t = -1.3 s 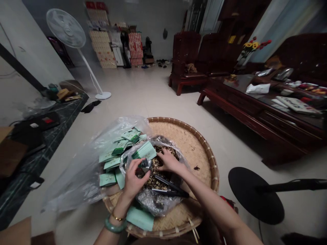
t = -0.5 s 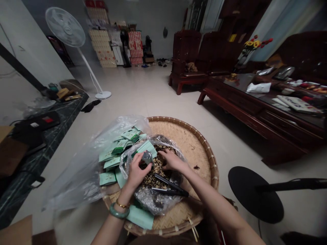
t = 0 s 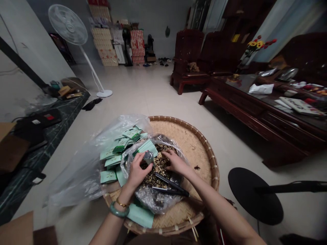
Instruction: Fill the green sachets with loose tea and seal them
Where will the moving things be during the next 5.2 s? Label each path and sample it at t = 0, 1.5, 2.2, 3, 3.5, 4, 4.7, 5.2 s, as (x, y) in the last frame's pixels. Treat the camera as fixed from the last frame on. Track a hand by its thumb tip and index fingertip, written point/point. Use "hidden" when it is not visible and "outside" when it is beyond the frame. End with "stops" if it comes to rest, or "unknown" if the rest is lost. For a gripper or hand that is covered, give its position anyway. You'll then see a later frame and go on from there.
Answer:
green tea sachet: (147, 159) (150, 161) (153, 161) stops
right hand: (167, 167)/(161, 152) (169, 151)/(164, 151) (160, 147)/(155, 147) (162, 158)/(155, 157) (156, 165)/(156, 157) (175, 160)/(170, 162) (167, 169)/(165, 161) (168, 157)/(167, 154)

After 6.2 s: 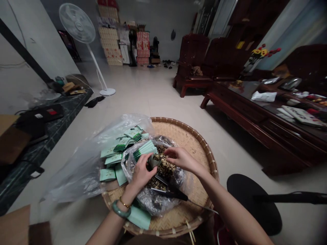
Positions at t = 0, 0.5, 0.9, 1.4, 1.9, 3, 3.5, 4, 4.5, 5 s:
green tea sachet: (153, 163) (153, 165) (153, 163) (157, 161) (156, 174) (155, 174) (151, 167) (146, 169) (155, 177) (158, 178)
black handheld heat sealer: (171, 191) (171, 191) (171, 191) (171, 191) (171, 191) (171, 191) (162, 185) (177, 176) (173, 173) (178, 172)
left hand: (154, 165)/(154, 154) (156, 167)/(155, 156) (157, 167)/(154, 161) (157, 173)/(158, 165) (155, 172)/(156, 171) (160, 165)/(158, 168) (157, 168)/(156, 165) (152, 168)/(152, 166) (162, 179)/(159, 179) (162, 175)/(162, 177)
right hand: (165, 158)/(162, 155) (168, 153)/(165, 152) (160, 161)/(158, 161) (165, 163)/(164, 160) (165, 197)/(161, 166) (160, 162)/(162, 168) (163, 198)/(161, 177) (177, 184)/(174, 170) (175, 179)/(168, 172) (179, 181)/(175, 168)

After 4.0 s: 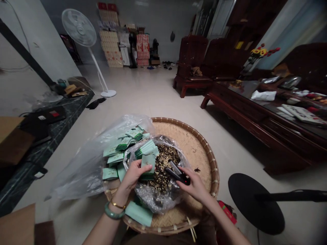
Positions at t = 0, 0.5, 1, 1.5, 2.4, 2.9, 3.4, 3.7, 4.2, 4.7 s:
green tea sachet: (148, 167) (157, 175) (159, 175) (159, 179) (159, 179) (153, 174) (156, 186) (158, 187) (153, 176) (155, 184)
black handheld heat sealer: (178, 174) (174, 170) (179, 169) (172, 169) (173, 170) (173, 175) (170, 178) (169, 180) (167, 183) (167, 172)
left hand: (153, 166)/(153, 164) (163, 176)/(160, 177) (163, 172)/(163, 175) (167, 178)/(163, 179) (167, 176)/(164, 177) (160, 171)/(158, 167) (163, 170)/(162, 173) (161, 166)/(163, 172) (159, 179)/(158, 174) (160, 187)/(159, 185)
right hand: (178, 181)/(175, 168) (175, 176)/(169, 169) (179, 178)/(176, 166) (172, 173)/(168, 169) (173, 175)/(170, 170) (175, 182)/(173, 171) (162, 172)/(163, 176) (165, 170)/(165, 173) (172, 191)/(168, 175) (170, 178)/(166, 171)

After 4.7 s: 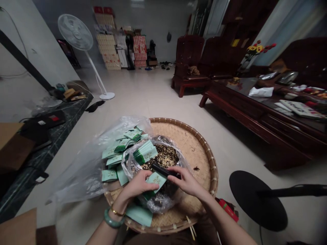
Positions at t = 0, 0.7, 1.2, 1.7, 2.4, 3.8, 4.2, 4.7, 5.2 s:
green tea sachet: (154, 184) (155, 172) (159, 178) (128, 139) (128, 139) hidden hidden hidden hidden
black handheld heat sealer: (166, 171) (170, 178) (174, 186) stops
green tea sachet: hidden hidden hidden hidden hidden (149, 156) (154, 159) (156, 167) (159, 176)
left hand: (158, 187)/(157, 185) (161, 174)/(159, 166) (158, 159)/(156, 167) unknown
right hand: (168, 177)/(165, 171) (170, 173)/(169, 164) (164, 162)/(164, 164) (173, 172)/(172, 167) (182, 177)/(178, 171) unknown

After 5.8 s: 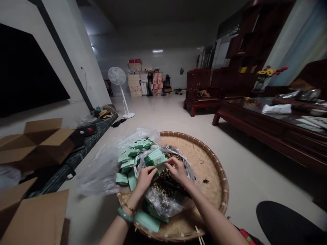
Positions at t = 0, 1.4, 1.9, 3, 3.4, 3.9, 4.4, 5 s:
green tea sachet: (160, 167) (161, 167) (161, 164) (157, 161) stops
left hand: (157, 169)/(160, 168) (156, 172)/(161, 160) (155, 169)/(159, 158) (160, 164)/(157, 155) stops
right hand: (165, 163)/(164, 164) (165, 162)/(160, 166) (161, 161)/(156, 164) unknown

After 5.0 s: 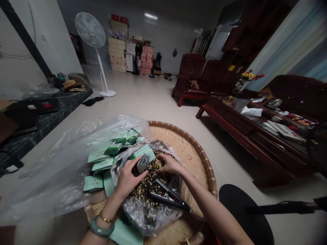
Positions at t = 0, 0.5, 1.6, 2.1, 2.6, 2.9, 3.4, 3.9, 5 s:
right hand: (159, 172)/(155, 159) (151, 172)/(151, 162) (167, 154)/(163, 152) (161, 166)/(153, 152) (156, 165)/(148, 154) (158, 158)/(154, 151) (155, 169)/(155, 164) (186, 160)/(193, 150) (160, 166)/(157, 164)

